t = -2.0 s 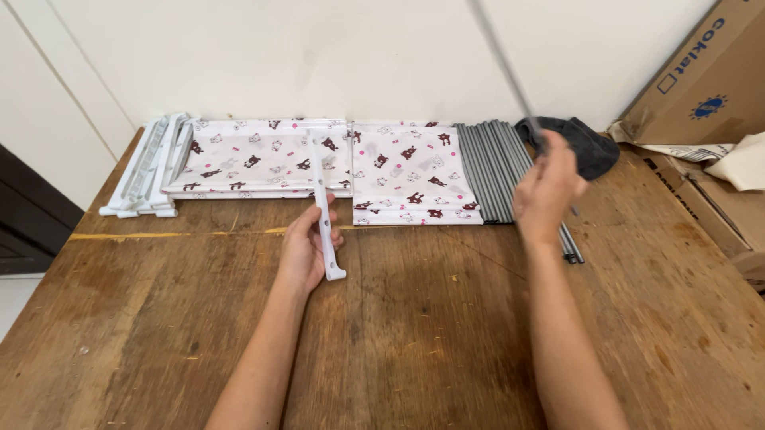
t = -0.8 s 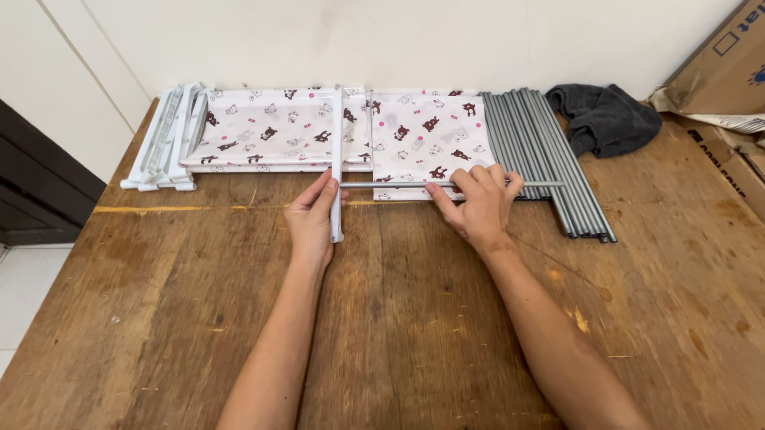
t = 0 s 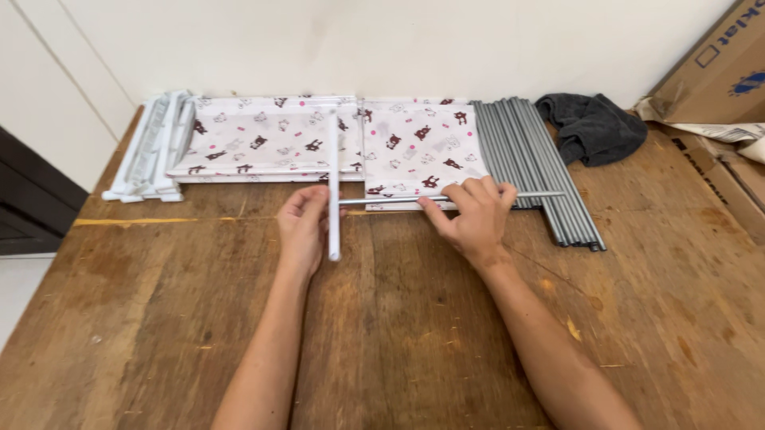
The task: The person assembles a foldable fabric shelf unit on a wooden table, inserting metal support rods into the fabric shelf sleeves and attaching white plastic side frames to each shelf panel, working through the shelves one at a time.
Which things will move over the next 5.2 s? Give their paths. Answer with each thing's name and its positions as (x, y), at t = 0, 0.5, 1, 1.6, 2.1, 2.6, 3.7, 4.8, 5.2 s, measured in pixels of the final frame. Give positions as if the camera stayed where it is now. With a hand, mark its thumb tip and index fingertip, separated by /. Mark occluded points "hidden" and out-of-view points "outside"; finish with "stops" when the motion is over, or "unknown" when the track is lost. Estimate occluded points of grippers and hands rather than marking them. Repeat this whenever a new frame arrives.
white plastic side frame: (333, 185) (328, 196) (338, 197) (332, 199) (323, 205) (322, 204) (273, 243) (200, 264) (210, 263)
gray metal rod: (452, 197) (440, 214) (434, 227) (436, 226) (440, 222) (444, 220) (401, 252) (350, 253) (350, 253)
gray metal rod: hidden hidden (561, 173) (587, 138) (456, 175) (447, 180) (404, 210) (350, 216) (350, 216)
left hand: (325, 189)/(328, 184) (324, 193)/(321, 174) (328, 195)/(325, 174) (326, 196)/(323, 175) (324, 196)/(324, 176) (323, 196)/(322, 172) (293, 211)/(274, 216) (239, 217)/(231, 232) (242, 216)/(234, 228)
right hand: (421, 201)/(444, 197) (586, 132)/(577, 136) (580, 195)/(582, 195) (607, 174)/(605, 175) (474, 178)/(458, 174) (450, 185)/(451, 181) (405, 215)/(405, 213) (317, 158)/(317, 159) (380, 117)/(379, 117)

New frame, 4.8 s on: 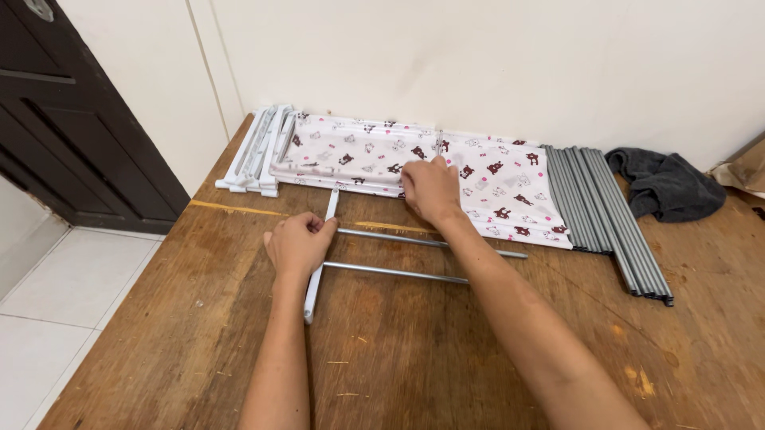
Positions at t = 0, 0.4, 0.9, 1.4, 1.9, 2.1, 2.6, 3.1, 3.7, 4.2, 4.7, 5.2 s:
white plastic side frame: (322, 251) (326, 252) (329, 254) (348, 248) stops
bear-print fabric shelf sleeve: (356, 152) (387, 156) (429, 252) (436, 255) (424, 252) stops
gray metal rod: hidden hidden hidden hidden (638, 225) (640, 227) (739, 192) (614, 205) (633, 253) (679, 276) (662, 278) (627, 273)
left hand: (335, 220)/(322, 232) (337, 219)/(324, 229) (326, 220)/(320, 224) (344, 209)/(330, 204) (508, 323)/(498, 298) (500, 311)/(492, 304) (489, 292)/(506, 279) (498, 300)/(505, 286) (492, 285)/(509, 270) stops
right hand: (409, 180)/(406, 181) (486, 152)/(484, 152) (501, 312)/(496, 305) (640, 253)/(641, 246) (658, 257)/(662, 260) (662, 259)/(667, 261) (713, 257)/(721, 247) (653, 255)/(660, 239) (631, 253)/(641, 232) (615, 259)/(628, 267) (588, 266)/(613, 287) (571, 265)/(570, 270)

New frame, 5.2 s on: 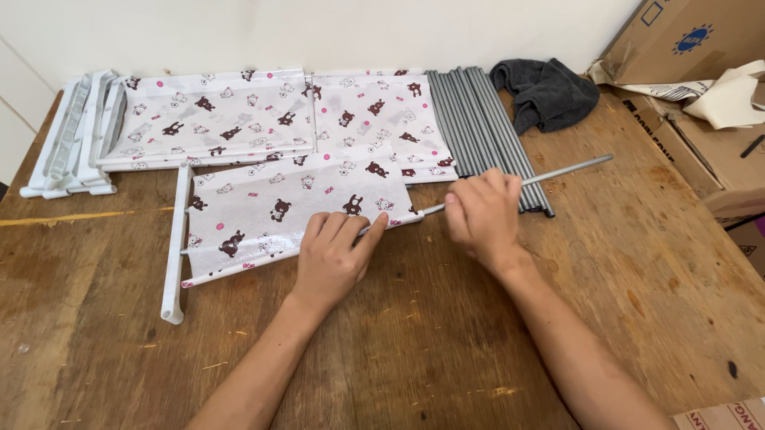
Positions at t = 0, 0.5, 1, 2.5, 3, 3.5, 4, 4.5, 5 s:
bear-print fabric shelf sleeve: (299, 215) (304, 213) (300, 212) (315, 212) (316, 211) (316, 216) (315, 216) (308, 219) (307, 219)
gray metal rod: (502, 189) (483, 199) (324, 248) (306, 261) (302, 265) (304, 270) (304, 268) (299, 274) (308, 277)
left hand: (368, 236)/(384, 215) (367, 236)/(387, 215) (374, 241)/(388, 221) (392, 248)/(384, 226) (186, 239)/(176, 245) (183, 235)/(181, 241) (184, 233)/(181, 238) (174, 231)/(173, 237) (177, 234)/(177, 238)
right hand: (450, 193)/(452, 198) (520, 170)/(523, 165) (437, 219)/(432, 206) (414, 251)/(405, 234) (405, 251)/(405, 239) (406, 251)/(405, 241) (405, 249)/(406, 239) (401, 260)/(409, 250) (436, 253)/(433, 245)

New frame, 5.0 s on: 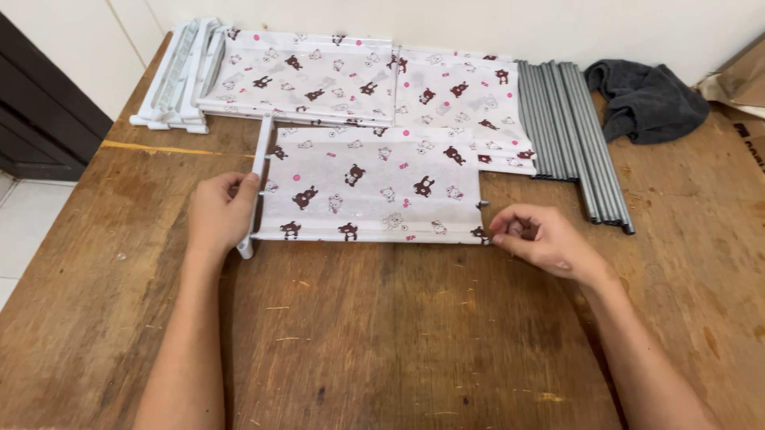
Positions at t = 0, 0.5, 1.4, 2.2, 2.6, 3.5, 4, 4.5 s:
gray metal rod: hidden hidden (600, 144) (600, 144) (605, 148) (704, 61) (608, 163) (599, 171)
left hand: (253, 176)/(251, 180) (256, 177)/(252, 180) (369, 166)/(358, 148) (426, 156)/(428, 132) (426, 144)/(436, 115) (444, 143)/(444, 133) (435, 145)/(446, 124) (436, 142)/(445, 123)
right hand: (494, 243)/(492, 235) (488, 247)/(489, 241) (621, 172)/(627, 176) (619, 180)/(620, 188) (619, 186)/(616, 184) (654, 173)/(675, 146) (603, 162)/(623, 181) (594, 172)/(619, 193)

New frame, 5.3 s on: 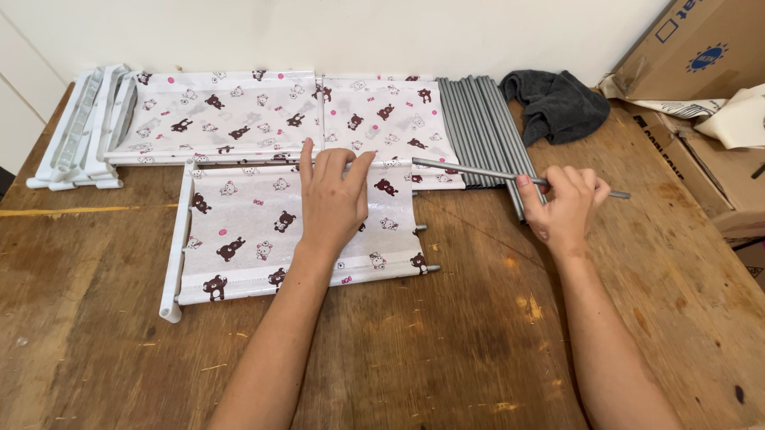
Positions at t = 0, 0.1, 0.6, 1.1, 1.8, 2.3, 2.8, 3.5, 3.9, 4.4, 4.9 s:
white plastic side frame: (178, 239) (178, 239) (178, 239) (178, 239) (178, 239) (178, 239) (176, 244) (167, 259) stops
bear-print fabric shelf sleeve: (301, 227) (302, 227) (297, 226) (298, 225) (299, 226) (301, 227) (310, 234) (306, 254) stops
gray metal rod: (521, 178) (522, 179) (468, 176) (393, 170) (336, 169) (315, 169) (318, 179) (316, 193) stops
left hand: (359, 174)/(369, 155) (360, 174)/(370, 154) (364, 179)/(377, 161) (365, 180)/(377, 159) (368, 181)/(379, 163) (369, 187)/(381, 164) (196, 182)/(171, 153) (198, 200)/(182, 174) stops
right hand: (519, 178)/(543, 196) (519, 179)/(544, 197) (474, 180)/(466, 165) (463, 173)/(469, 145) (444, 179)/(442, 171) (421, 182)/(419, 170) (425, 189)/(425, 181) (424, 195)/(426, 189) stops

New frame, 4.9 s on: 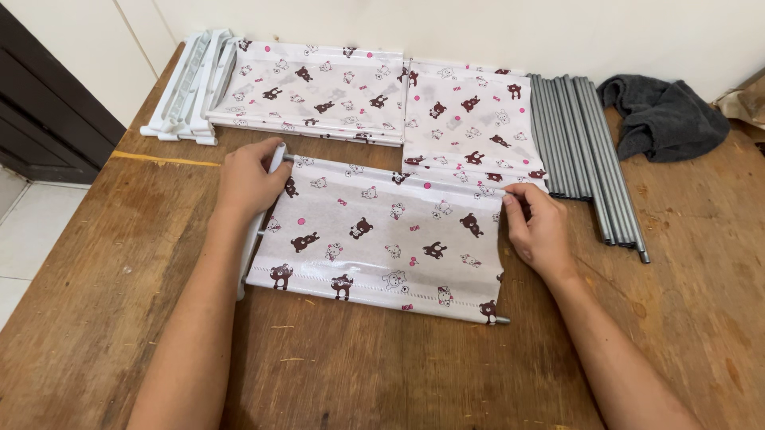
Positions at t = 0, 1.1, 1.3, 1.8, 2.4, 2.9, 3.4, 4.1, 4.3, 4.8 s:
white plastic side frame: (206, 87) (206, 87) (206, 87) (206, 87) (206, 87) (206, 87) (196, 84) (309, 43) (432, 53) (508, 110)
left hand: (285, 166)/(278, 142) (282, 174)/(280, 155) (285, 175)/(283, 155) (284, 174)/(282, 152) (279, 171)/(269, 149) (206, 139)/(178, 130) (179, 137)/(173, 134) (307, 122)/(296, 109) (379, 132)/(376, 113) (480, 148)/(480, 144)
right hand: (506, 195)/(508, 189) (504, 197)/(500, 185) (505, 195)/(503, 189) (500, 195)/(497, 193) (519, 189)/(514, 187) (314, 155)/(317, 153) (192, 128)/(201, 120) (310, 169)/(310, 156) (405, 161)/(404, 153) (558, 170)/(535, 168)

